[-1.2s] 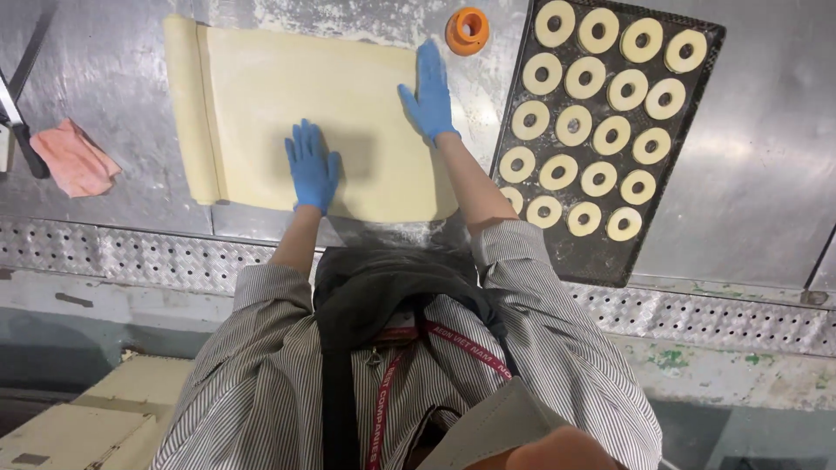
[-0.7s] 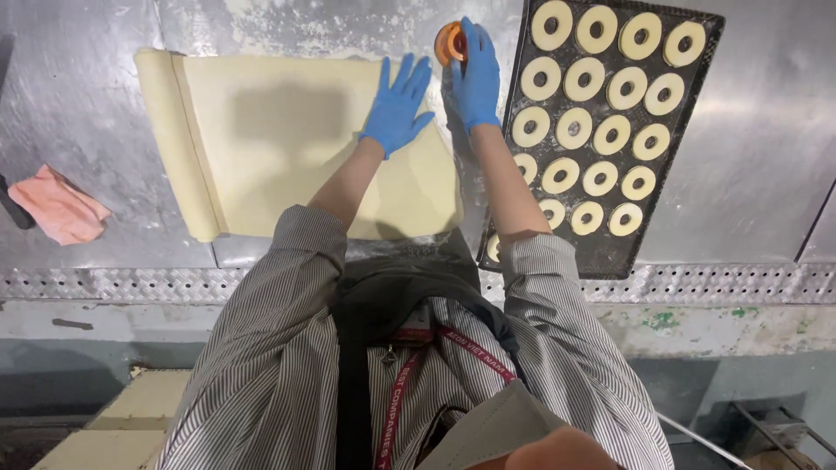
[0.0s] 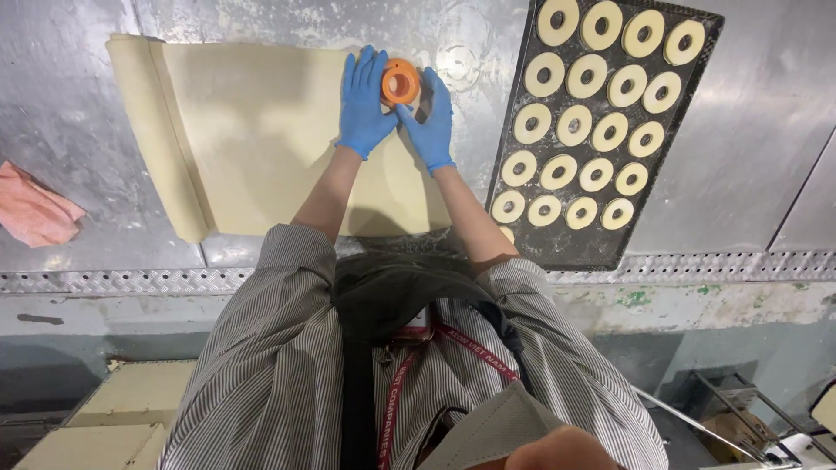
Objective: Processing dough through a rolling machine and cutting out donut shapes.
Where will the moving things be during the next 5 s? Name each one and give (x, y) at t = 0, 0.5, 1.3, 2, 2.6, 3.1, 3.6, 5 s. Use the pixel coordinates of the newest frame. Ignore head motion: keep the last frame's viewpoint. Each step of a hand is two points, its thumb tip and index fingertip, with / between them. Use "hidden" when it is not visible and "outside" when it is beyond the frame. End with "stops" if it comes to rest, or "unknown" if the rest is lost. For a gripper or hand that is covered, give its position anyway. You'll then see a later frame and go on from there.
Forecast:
orange donut cutter: (400, 84) (394, 81) hidden hidden (404, 104) (394, 101) hidden (424, 138)
left hand: (403, 106)/(384, 53) (408, 100)/(374, 37) (432, 55)/(412, 49) (430, 67)/(411, 67) (408, 119)/(381, 77) (410, 110)/(384, 59) (435, 129)/(419, 124) (420, 157)/(410, 116)
right hand: (398, 105)/(428, 69) (424, 86)/(433, 55) (365, 86)/(373, 55) (365, 88)/(368, 68) (397, 111)/(425, 82) (405, 97)/(412, 73) (375, 97)/(381, 79) (417, 157)/(456, 124)

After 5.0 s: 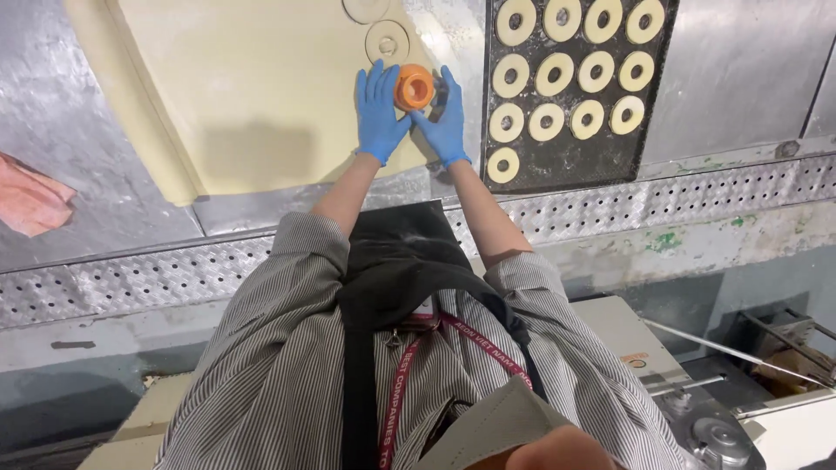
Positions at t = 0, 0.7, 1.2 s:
left hand: (414, 111)/(396, 65) (457, 93)/(443, 89) (455, 107)/(434, 104)
right hand: (409, 109)/(444, 66) (394, 97)/(398, 72) (386, 50)/(391, 42)

